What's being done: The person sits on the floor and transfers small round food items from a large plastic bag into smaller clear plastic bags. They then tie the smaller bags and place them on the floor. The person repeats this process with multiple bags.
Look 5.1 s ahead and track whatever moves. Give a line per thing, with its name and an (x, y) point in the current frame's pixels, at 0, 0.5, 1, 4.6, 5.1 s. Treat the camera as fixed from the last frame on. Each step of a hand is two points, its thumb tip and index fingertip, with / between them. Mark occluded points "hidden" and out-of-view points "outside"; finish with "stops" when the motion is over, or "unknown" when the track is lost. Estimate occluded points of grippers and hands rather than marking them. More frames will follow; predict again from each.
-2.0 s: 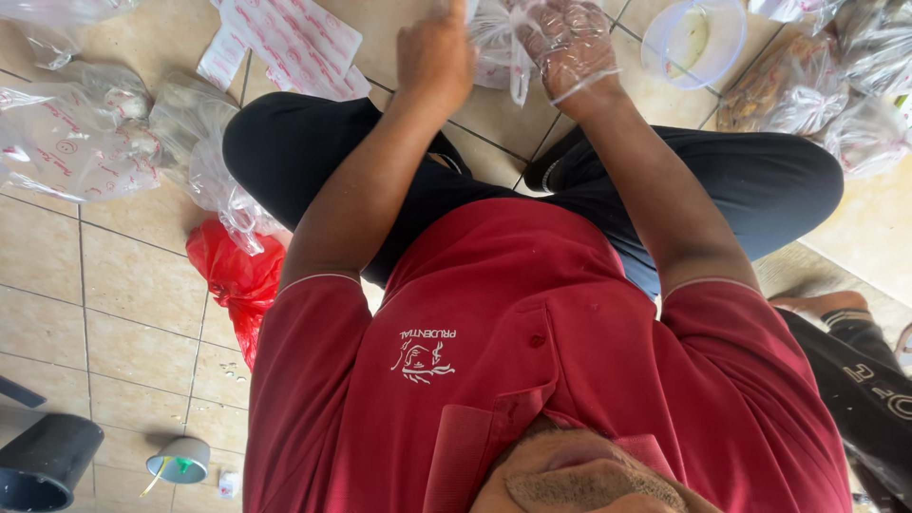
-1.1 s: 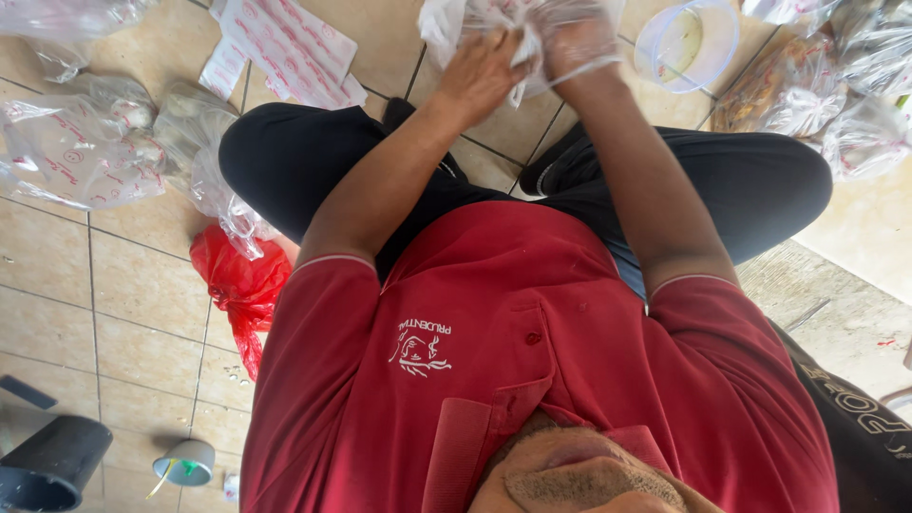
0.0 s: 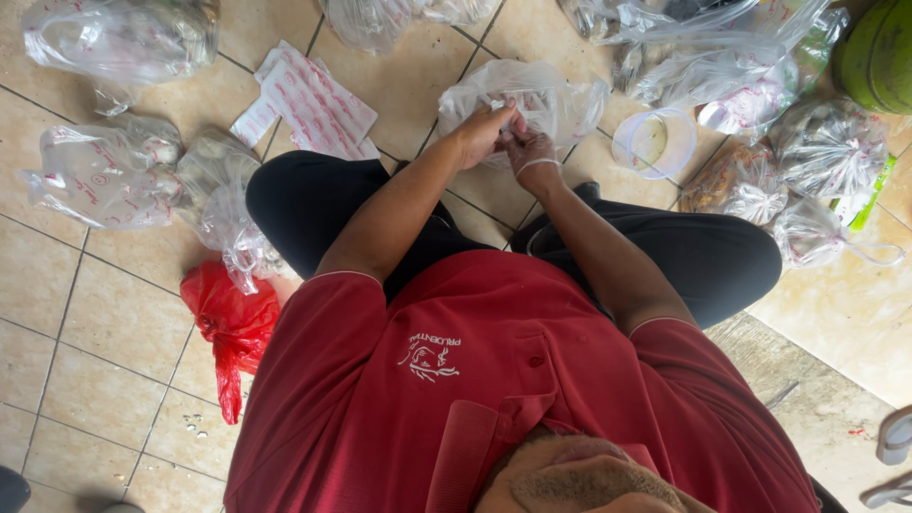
clear plastic bag of food: (522, 105) (520, 106) (518, 103) (502, 134) (502, 134)
left hand: (519, 95)/(526, 127) (503, 68)/(510, 92) (499, 138)/(528, 98) (465, 107)/(471, 106) unknown

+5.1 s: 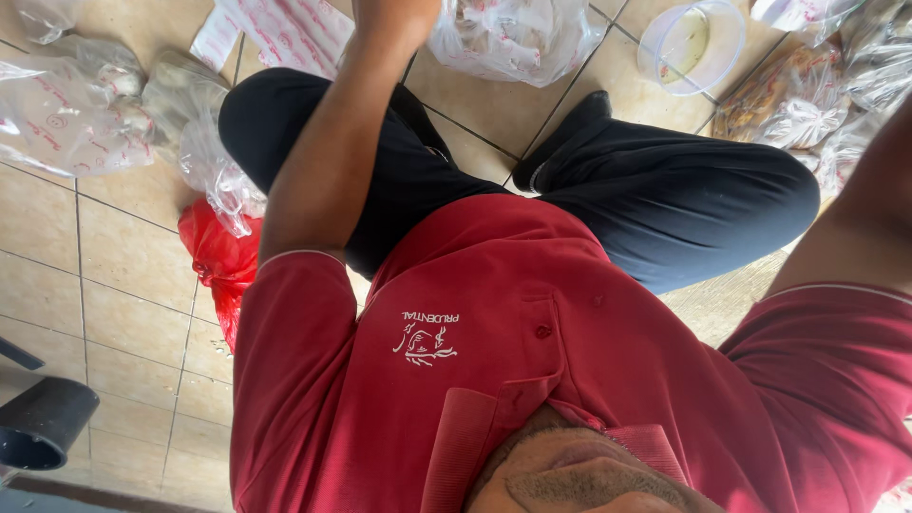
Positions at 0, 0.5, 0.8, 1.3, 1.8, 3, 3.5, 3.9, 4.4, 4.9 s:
black plastic bag: hidden (485, 82) (516, 167) (504, 161) (525, 146) (582, 127) hidden hidden hidden hidden

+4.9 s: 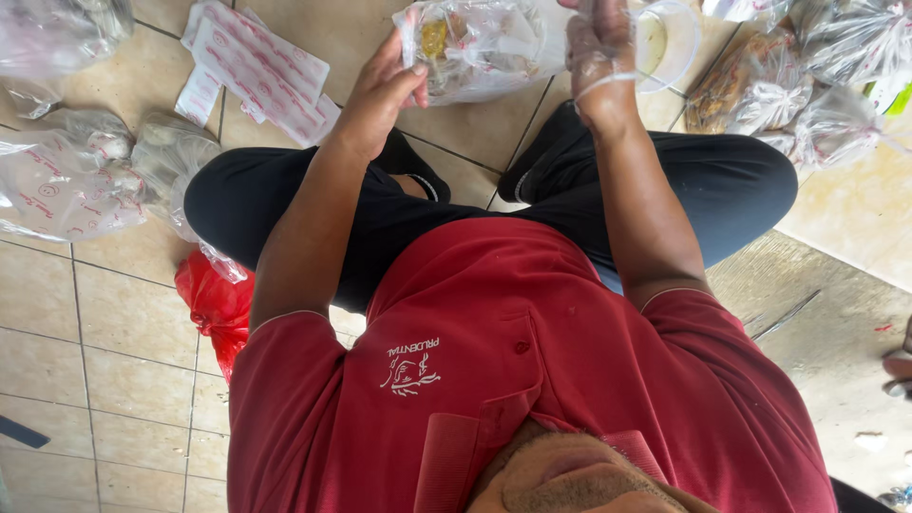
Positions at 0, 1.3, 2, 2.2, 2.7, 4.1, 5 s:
clear plastic bag of food: (482, 50) (479, 58) (465, 72) (471, 58) (469, 57) (451, 66) (498, 82)
left hand: (424, 73)/(418, 14) (466, 56)/(463, 61) (450, 22)/(455, 16) (466, 27)/(464, 22) (473, 65)/(472, 25) (437, 35)/(427, 30) unknown
right hand: (573, 21)/outside (503, 3)/(480, 16) (471, 88)/(472, 72) (477, 88)/(484, 62) (464, 89)/(459, 83) (503, 80)/(513, 75) (528, 64)/(526, 67)

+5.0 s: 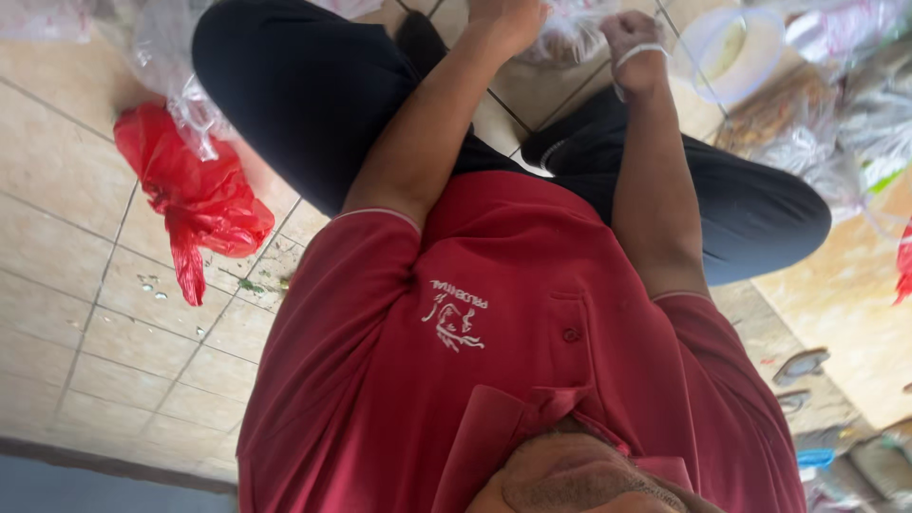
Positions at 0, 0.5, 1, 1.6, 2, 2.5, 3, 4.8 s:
clear plastic bag of food: (567, 29) (542, 33) (538, 8) outside outside outside (558, 6) (541, 16)
right hand: (604, 21)/(599, 24) (559, 26)/(552, 22) (545, 16)/(538, 18) (575, 21)/(586, 17) (553, 38)/(556, 38) (558, 38)/(569, 19) (517, 36)/(517, 38) outside

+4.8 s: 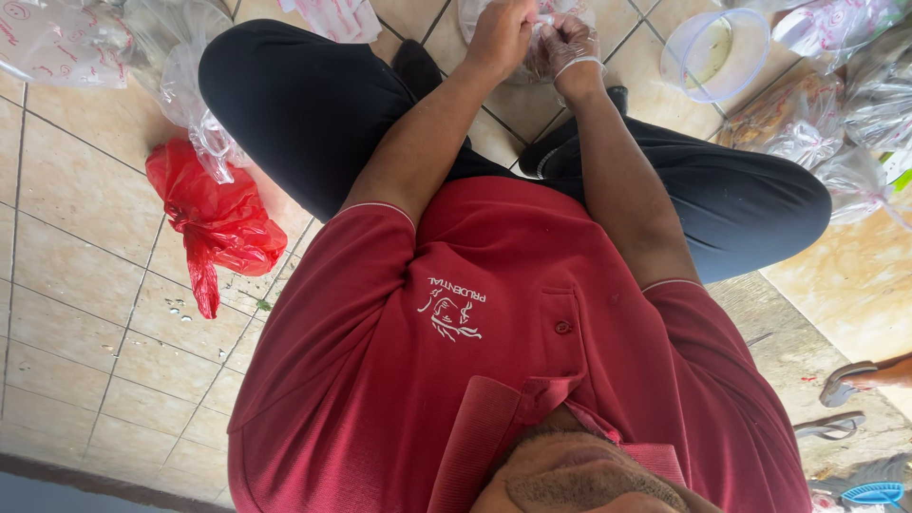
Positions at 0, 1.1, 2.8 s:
clear plastic bag of food: (524, 36) hidden outside
right hand: (539, 19)/(533, 12) (815, 56)/(860, 23) (760, 53)/outside

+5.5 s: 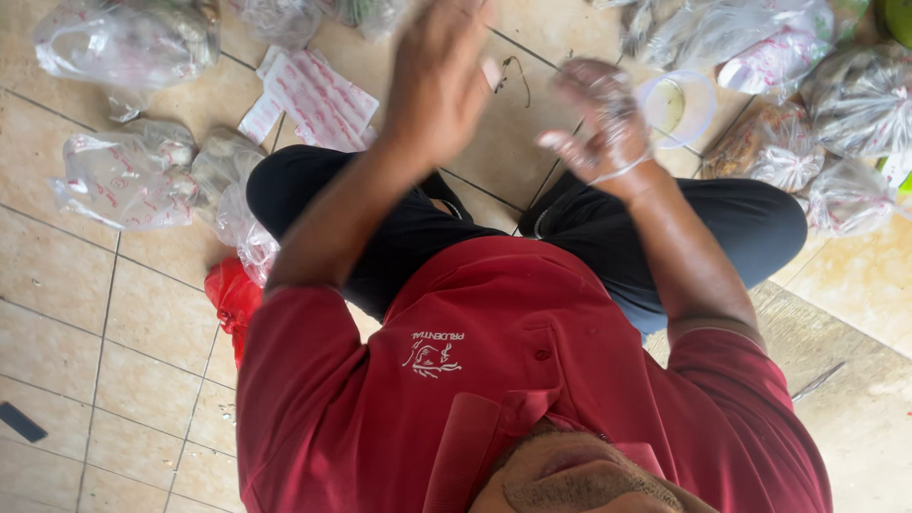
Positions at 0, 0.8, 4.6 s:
right hand: (542, 139)/(561, 78) (570, 123)/(587, 74) unknown

